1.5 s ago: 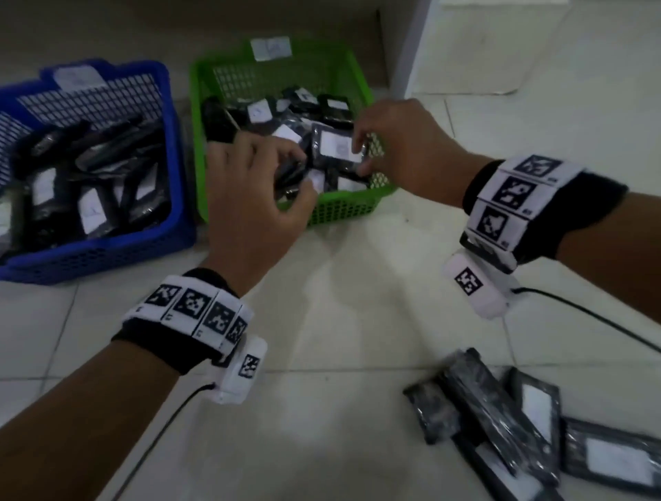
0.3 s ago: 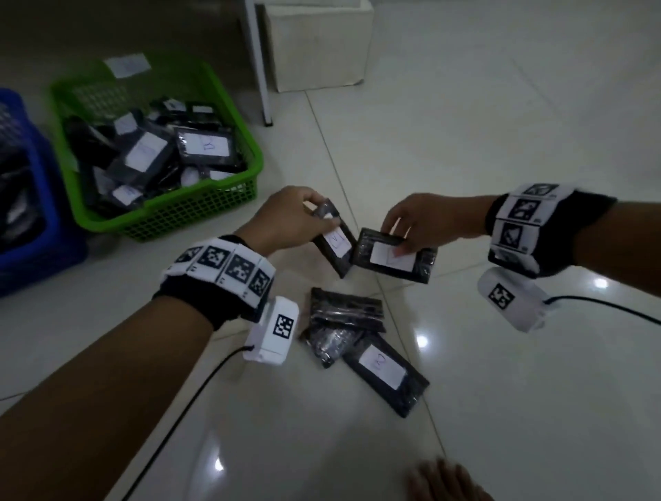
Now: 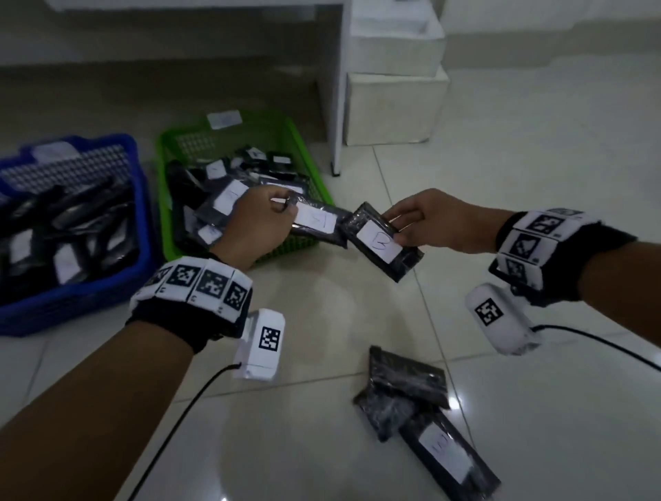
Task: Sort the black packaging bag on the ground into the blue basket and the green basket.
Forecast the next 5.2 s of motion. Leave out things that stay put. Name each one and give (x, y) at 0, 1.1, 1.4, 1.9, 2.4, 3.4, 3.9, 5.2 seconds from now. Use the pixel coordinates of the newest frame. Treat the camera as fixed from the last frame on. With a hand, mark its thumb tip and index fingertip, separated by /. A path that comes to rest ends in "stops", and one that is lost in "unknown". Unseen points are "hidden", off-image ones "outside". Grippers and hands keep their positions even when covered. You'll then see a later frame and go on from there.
green plastic basket: (240, 186) (240, 186) (240, 186) (240, 186) (240, 186) (240, 186) (247, 188) (248, 214)
black bag with white label: (316, 219) (263, 165) (263, 165) (263, 165) (263, 165) hidden hidden hidden
black bag labelled B: (409, 376) (409, 376) (409, 376) (418, 360) (369, 265) (200, 186) stops
black bag labelled B: (447, 452) (447, 452) (447, 452) (438, 454) (431, 306) (245, 176) stops
small shiny black bag: (384, 410) (384, 410) (384, 410) (384, 410) (384, 410) (384, 410) (360, 392) (281, 219)
left hand: (295, 202)/(298, 198) (324, 217)/(322, 216) (415, 327)/(421, 316) (407, 359)/(403, 358) (345, 246)/(357, 235) (261, 218)/(260, 214) (258, 247)/(270, 234) (262, 275)/(271, 266)
right hand: (400, 242)/(386, 228) (339, 186)/(330, 182) (448, 279)/(435, 274) (455, 494)/(456, 442) (444, 311)/(441, 314) (312, 242)/(309, 240) (356, 429)/(350, 371) (305, 204)/(301, 194)

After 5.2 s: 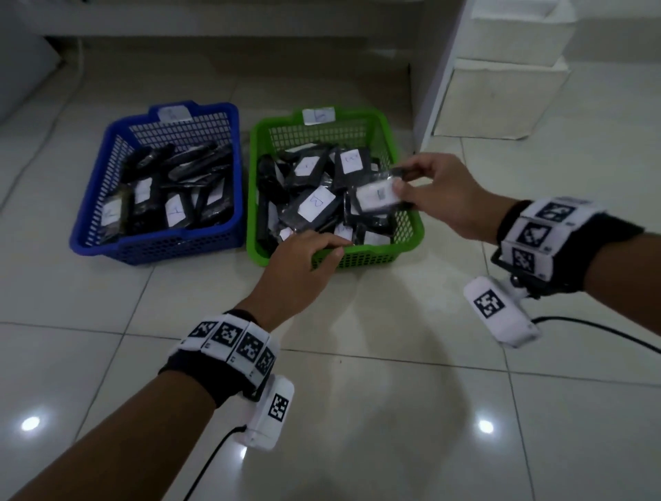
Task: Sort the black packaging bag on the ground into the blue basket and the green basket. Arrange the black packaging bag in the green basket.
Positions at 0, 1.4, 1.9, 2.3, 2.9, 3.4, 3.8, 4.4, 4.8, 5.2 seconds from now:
green plastic basket: (333, 188) (396, 382) stops
black bag labelled B: (351, 163) (429, 273) (435, 287) (416, 317) (406, 311) (394, 311) (374, 263) (351, 235) (361, 255) (373, 280)
small shiny black bag: (376, 194) (462, 488) stops
black bag with white label: hidden hidden hidden (442, 293) (438, 327) (434, 298) (422, 274) (418, 281) (413, 281) (410, 280)
left hand: (340, 247)/(348, 241) (323, 256)/(336, 236) (301, 304)/(313, 282) (365, 269)/(372, 239) (378, 296)/(386, 275) (406, 271)/(413, 250) (374, 226)/(378, 210) (345, 238)/(352, 220) (351, 250)/(354, 236) (360, 260)/(345, 264)
right hand: (392, 185)/(390, 174) (429, 311)/(442, 284) (464, 358)/(432, 292) (403, 301)/(420, 281) (454, 356)/(425, 298) (436, 332)/(429, 278) (432, 304)/(410, 262) (429, 308)/(402, 270) (422, 300)/(415, 283) (388, 309)/(393, 280)

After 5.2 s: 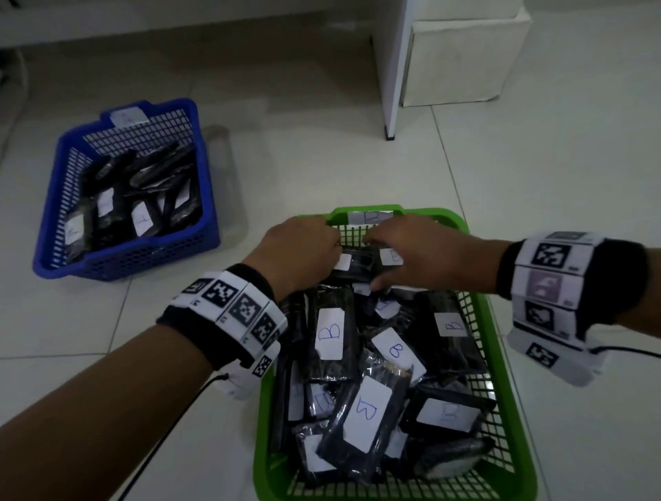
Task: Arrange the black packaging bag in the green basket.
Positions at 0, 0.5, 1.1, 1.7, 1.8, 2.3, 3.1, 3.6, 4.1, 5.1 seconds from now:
black bag labelled B: (330, 334) (330, 334) (330, 334) (330, 377) (311, 389) (296, 425) stops
black bag labelled B: (349, 263) (334, 265) (344, 253) (337, 249) (336, 252) (330, 262) hidden hidden hidden hidden
black bag with white label: (390, 258) (374, 262) (380, 257) hidden hidden hidden hidden hidden hidden hidden
small silvery bag labelled B: hidden hidden hidden (344, 297) (345, 311) (367, 348) (376, 328) stops
black bag labelled B: hidden hidden hidden hidden hidden hidden (354, 268) (359, 269) (416, 249) (407, 229)
left hand: (339, 245)/(325, 251) (342, 284)/(298, 272) (367, 291)/(328, 265) (346, 307)/(309, 290) (334, 323)/(317, 295) (362, 324)/(339, 324) (330, 271)/(346, 253) (335, 278)/(356, 248) (371, 279)/(381, 250) (377, 234)/(361, 233)
right hand: (372, 291)/(375, 260) (349, 276)/(333, 257) (368, 276)/(340, 241) (366, 261)/(345, 254) (365, 258)/(343, 255) (362, 277)/(354, 272) (384, 319)/(363, 302) (397, 266)/(384, 259) (462, 226)/(450, 223) (437, 245)/(447, 231)

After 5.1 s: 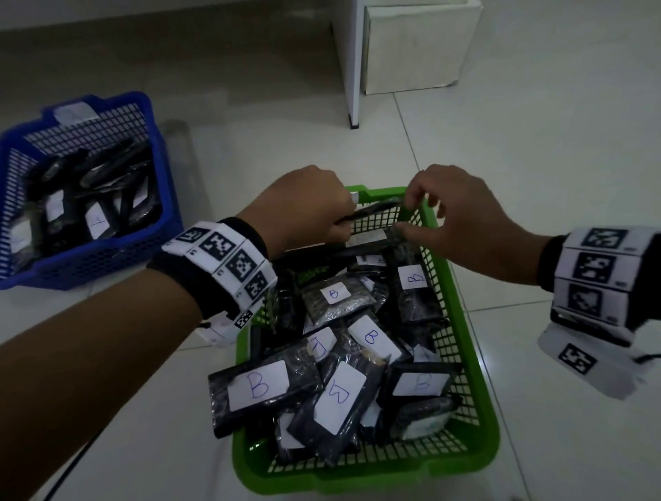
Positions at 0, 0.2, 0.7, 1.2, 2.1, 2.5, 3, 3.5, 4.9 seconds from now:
black bag labelled B: (367, 212) (374, 230) (360, 228) (365, 232) (365, 232) (365, 232) (368, 226) (358, 230) (318, 223)
left hand: (342, 220)/(326, 221) (344, 226)/(338, 220) (326, 251)/(350, 226) (350, 258)/(349, 240) (381, 329)/(369, 300) (374, 283)/(361, 293) (334, 244)/(365, 205) (326, 241)/(338, 233) (316, 256)/(319, 181)
right hand: (399, 227)/(408, 213) (398, 283)/(406, 271) (363, 270)/(376, 262) (393, 324)/(385, 301) (356, 267)/(385, 269) (368, 268)/(385, 271) (365, 270)/(381, 262) (367, 257)/(392, 252) (339, 209)/(329, 207)

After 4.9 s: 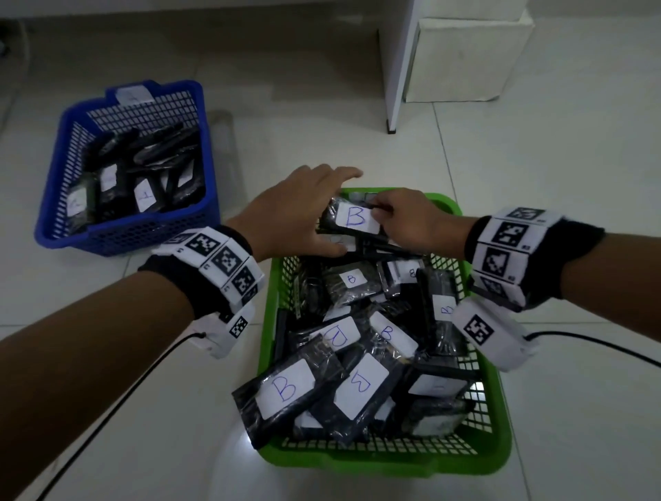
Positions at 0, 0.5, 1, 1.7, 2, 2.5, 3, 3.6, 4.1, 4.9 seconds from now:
small silvery bag labelled B: (353, 281) (353, 281) (353, 281) (361, 289) (353, 286) (360, 307) (338, 320) (311, 249) (322, 279) (377, 321)
black bag labelled B: (353, 218) (334, 244) (339, 237) (334, 234) (334, 234) hidden hidden hidden hidden hidden
black bag with striped B label: (405, 272) (390, 241) (396, 226) (391, 237) (394, 226) (311, 233) (331, 235) stops
black bag labelled B: hidden hidden hidden hidden (379, 286) (379, 286) (379, 286) (376, 285) (404, 267) (399, 281)
left hand: (346, 250)/(358, 179) (327, 265)/(325, 219) (331, 237)/(331, 226) (358, 309)/(356, 274) (352, 299)/(356, 272) (364, 326)/(361, 308) (321, 351)/(352, 295) (304, 278)/(319, 228) (306, 308)/(332, 265) (346, 349)/(384, 301)
right hand: (373, 208)/(362, 205) (390, 275)/(388, 255) (391, 215)/(387, 209) (393, 259)/(386, 236) (385, 247)/(387, 227) (320, 259)/(328, 245) (384, 272)/(389, 270) (384, 298)/(373, 255) (417, 259)/(390, 249) (405, 265)/(387, 260)

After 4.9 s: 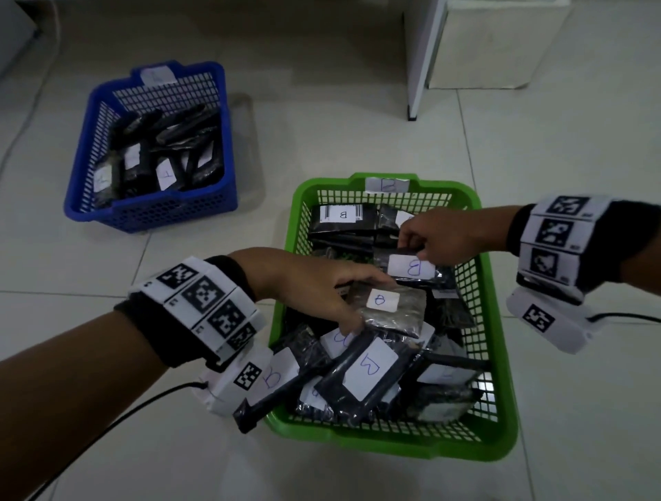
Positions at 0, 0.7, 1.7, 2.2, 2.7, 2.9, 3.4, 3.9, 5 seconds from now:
small silvery bag labelled B: (387, 305) (386, 312) (335, 241) (329, 269) (329, 269) (329, 269) (329, 269) (329, 269) hidden
black bag labelled B: (449, 300) (449, 300) (449, 300) (449, 300) (437, 294) (437, 286) (454, 242) (469, 179) (453, 208)
black bag labelled B: (412, 269) (406, 275) (413, 254) (397, 239) (409, 226) (409, 226) (409, 226) (409, 226) hidden
black bag labelled B: hidden hidden hidden hidden (364, 255) (365, 258) (360, 239) (376, 239) hidden
left hand: (355, 330)/(395, 287) (369, 339)/(390, 291) (339, 270)/(334, 216) (377, 227)/(380, 204) (361, 265)/(362, 238) (359, 272)/(365, 242) (349, 247)/(365, 217) (377, 230)/(386, 223) (395, 242)/(420, 211)
right hand: (419, 252)/(401, 247) (418, 249)/(380, 267) (414, 231)/(394, 235) (404, 214)/(390, 207) (417, 305)/(413, 289) (417, 303)/(427, 281) (437, 203)/(439, 212) (490, 151)/(485, 175) (473, 192)/(468, 214)

